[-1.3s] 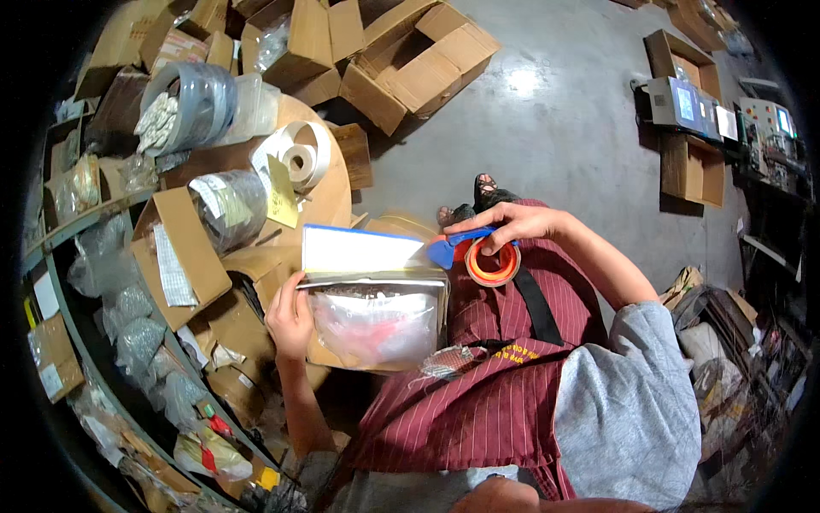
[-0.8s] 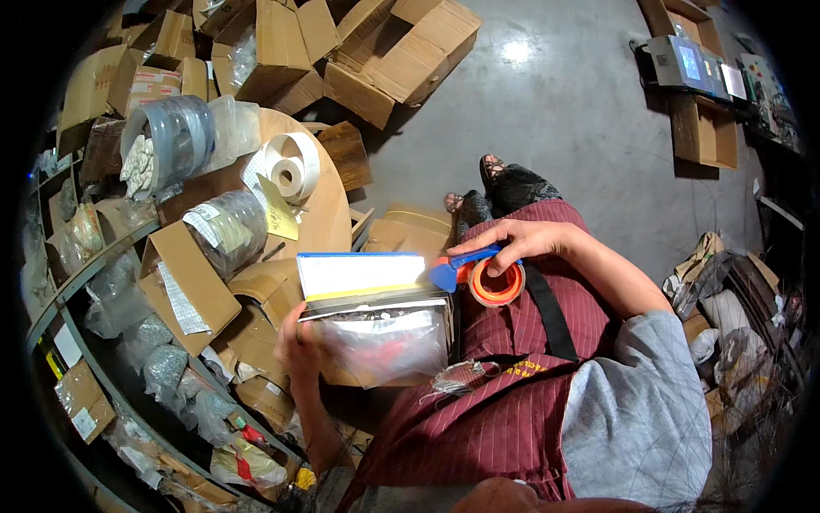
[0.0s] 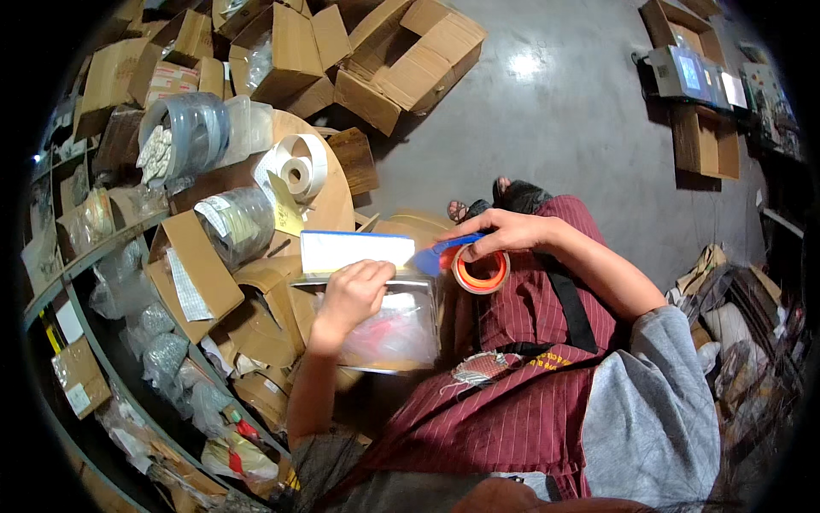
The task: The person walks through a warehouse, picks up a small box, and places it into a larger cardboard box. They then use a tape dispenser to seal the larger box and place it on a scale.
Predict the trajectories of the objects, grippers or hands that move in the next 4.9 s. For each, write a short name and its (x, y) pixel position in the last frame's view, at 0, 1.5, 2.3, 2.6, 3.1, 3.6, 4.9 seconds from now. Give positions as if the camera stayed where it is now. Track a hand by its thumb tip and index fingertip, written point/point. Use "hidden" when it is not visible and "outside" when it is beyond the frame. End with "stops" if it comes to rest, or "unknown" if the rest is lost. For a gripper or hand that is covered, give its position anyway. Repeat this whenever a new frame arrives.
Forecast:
small open cardboard box with plastic bags: (372, 323) (378, 321) (362, 320) (363, 315) (345, 291) (361, 312) (367, 333)
blue and orange tape dispenser: (470, 264) (465, 281) (463, 349) (451, 349) (440, 353) (447, 305) (469, 323)
left hand: (381, 283)/(389, 272) (414, 274)/(402, 264) (374, 253)/(377, 245) (375, 244)/(381, 239) (286, 272)/(273, 256) (316, 345)/(296, 340) (345, 389)/(313, 361)
right hand: (473, 256)/(442, 243) (476, 272)/(456, 251) (472, 349)/(466, 318) (461, 354)/(455, 320) (452, 359)/(443, 324) (457, 318)/(451, 279) (486, 344)/(491, 279)

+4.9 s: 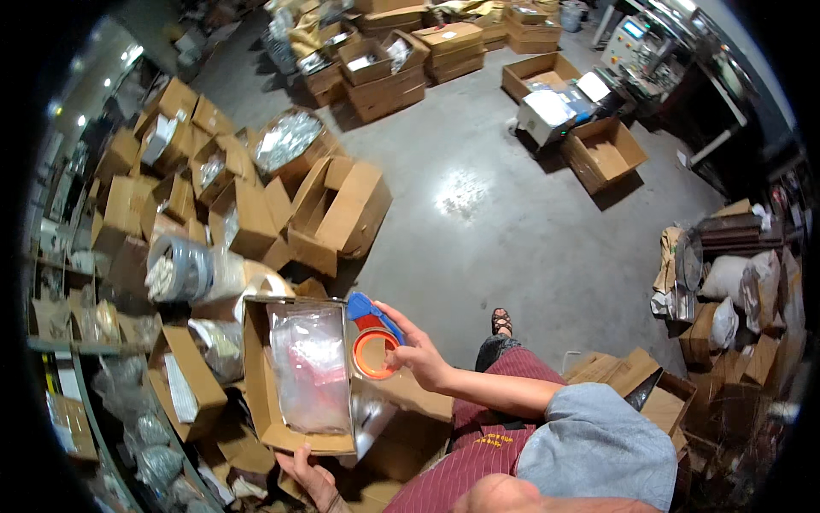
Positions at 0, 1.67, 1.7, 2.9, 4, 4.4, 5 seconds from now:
small open cardboard box with plastic bags: (302, 373) (559, 110) (561, 111) (559, 102) (563, 103) (562, 104) (576, 113)
blue and orange tape dispenser: (373, 341) (588, 125) (588, 125) (575, 121) (536, 107) (536, 108) (576, 132)
left hand: (303, 447)/(278, 430) (543, 97)/(542, 95) (543, 98)/(543, 96) (594, 113)/(592, 113) (603, 109)/(602, 111) (580, 88)/(582, 85) (567, 87)/(570, 82)
right hand: (394, 356)/(379, 303) (589, 127)/(595, 129) (589, 128)/(595, 129) (574, 124)/(580, 124) (527, 106)/(543, 117) (533, 108)/(542, 117) (576, 134)/(580, 139)

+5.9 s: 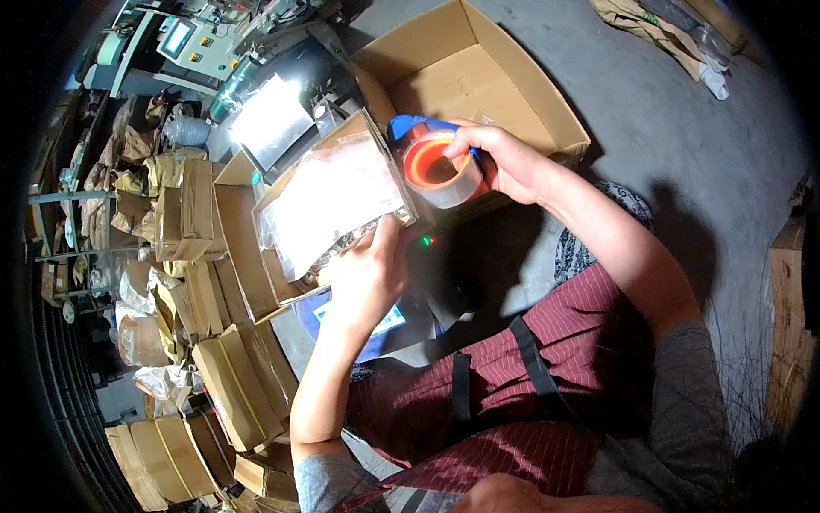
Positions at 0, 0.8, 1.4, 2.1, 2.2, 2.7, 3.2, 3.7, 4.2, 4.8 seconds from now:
small open cardboard box with plastic bags: (333, 205) (337, 200) (340, 194) (314, 227) (312, 223) (319, 217) (328, 206) (336, 207) stops
blue and orange tape dispenser: (436, 160) (467, 319) (394, 299) (388, 162) (381, 170) (386, 162) (397, 153) (404, 146) (457, 289) (445, 319)
left hand: (406, 236)/(397, 235) (405, 232)/(394, 236) (260, 228)/(245, 207) (371, 303)/(361, 290) (381, 301)/(368, 293) (386, 282)/(369, 287) (396, 281)/(377, 273) (341, 125)/(340, 108) (313, 120)/(311, 108) (315, 117)/(311, 100)
right hand: (453, 145)/(429, 138) (486, 354)/(493, 266) (403, 332)/(443, 263) (395, 136)/(384, 148) (388, 150)/(377, 152) (389, 134)/(372, 145) (405, 125)/(388, 141) (406, 125)/(390, 130) (485, 296)/(457, 231) (464, 334)/(454, 263)

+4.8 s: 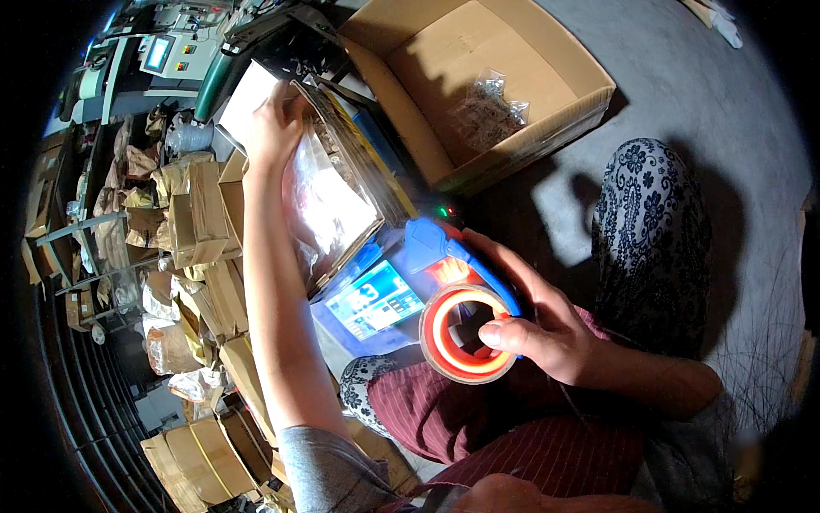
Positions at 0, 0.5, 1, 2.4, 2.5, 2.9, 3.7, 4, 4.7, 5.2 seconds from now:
small open cardboard box with plastic bags: (338, 190) (318, 202) (316, 215) (332, 199) (319, 200) (321, 190) (326, 200) (333, 197) (330, 193) (305, 189)
blue and orange tape dispenser: (464, 312) (415, 233) (402, 156) (398, 335) (397, 295) (363, 117) (415, 259) (441, 381) (396, 367) (418, 171)
left hand: (299, 98)/(292, 81) (270, 139)/(256, 140) (296, 169)/(284, 144) (321, 129)/(319, 113) (307, 128)/(304, 112) (263, 161)/(263, 160) (299, 132)/(294, 103) (298, 126)/(294, 97) (298, 125)/(291, 96) (254, 176)/(230, 172)
right hand: (487, 332)/(471, 240) (431, 254)/(435, 181) (410, 121)/(398, 132) (409, 360)/(428, 283) (409, 317)/(427, 234) (365, 88)/(363, 92) (437, 281)/(423, 217) (455, 413)/(463, 332) (409, 394)/(419, 331) (435, 152)/(417, 136)

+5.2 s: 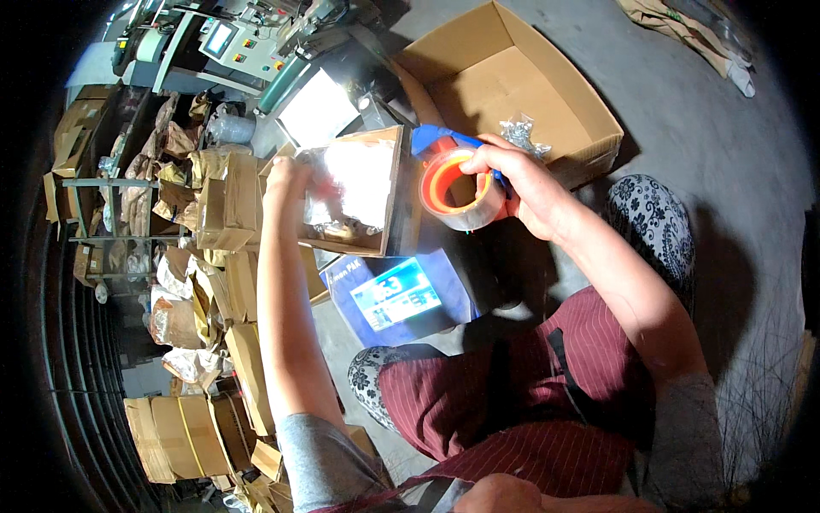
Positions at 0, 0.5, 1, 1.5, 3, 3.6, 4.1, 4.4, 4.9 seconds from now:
small open cardboard box with plastic bags: (348, 192) (355, 198) (364, 196) (365, 200) (370, 192) (364, 195) (358, 188) stops
blue and orange tape dispenser: (457, 181) (461, 200) (445, 309) (438, 339) (397, 379) (377, 309) (368, 301) (364, 301) (347, 298)
left hand: (306, 170)/(284, 163) (395, 143)/(398, 135) (398, 134)/(398, 123) (403, 135)/(400, 125) (410, 130)/(402, 110) (412, 135)/(407, 123) (411, 136)/(407, 128) stops
right hand: (473, 167)/(459, 156) (479, 199)/(466, 172) (463, 330)/(474, 253) (441, 379)/(466, 313) (406, 408)/(417, 343) (377, 302)/(382, 261) (370, 296)/(381, 254) (362, 292)/(372, 255) (351, 293)/(354, 259)

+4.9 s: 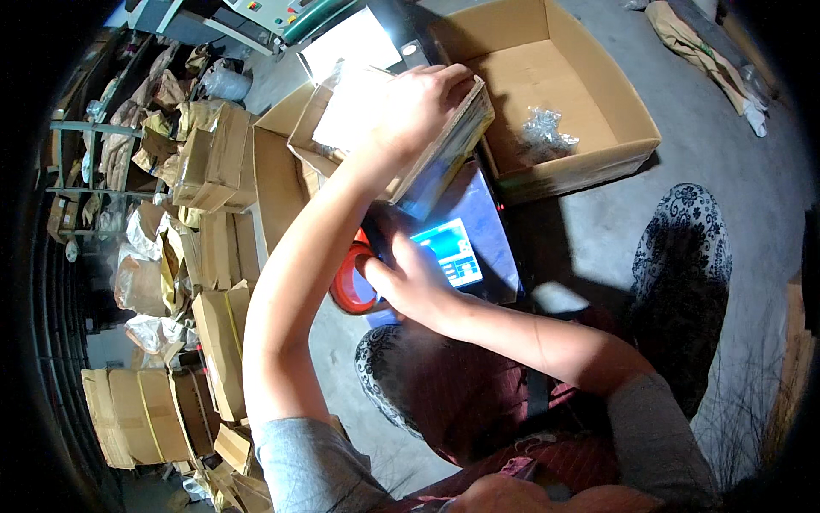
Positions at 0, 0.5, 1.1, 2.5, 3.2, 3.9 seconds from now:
small open cardboard box with plastic bags: (389, 136) (391, 132) (406, 149) (415, 125) (403, 161) (393, 165)
blue and orange tape dispenser: (360, 271) (355, 265) (394, 346) (582, 76) (556, 96) (529, 181)
left hand: (467, 91)/(467, 75) (466, 94)/(465, 79) (485, 89)/(485, 67) (368, 195)/(338, 161) (349, 219)/(313, 180) (314, 165)/(298, 134)
right hand: (368, 264)/(372, 222) (355, 258)/(369, 252) (397, 344)/(388, 318) (566, 74)/(565, 91) (546, 91)/(541, 113) (539, 180)/(486, 164)

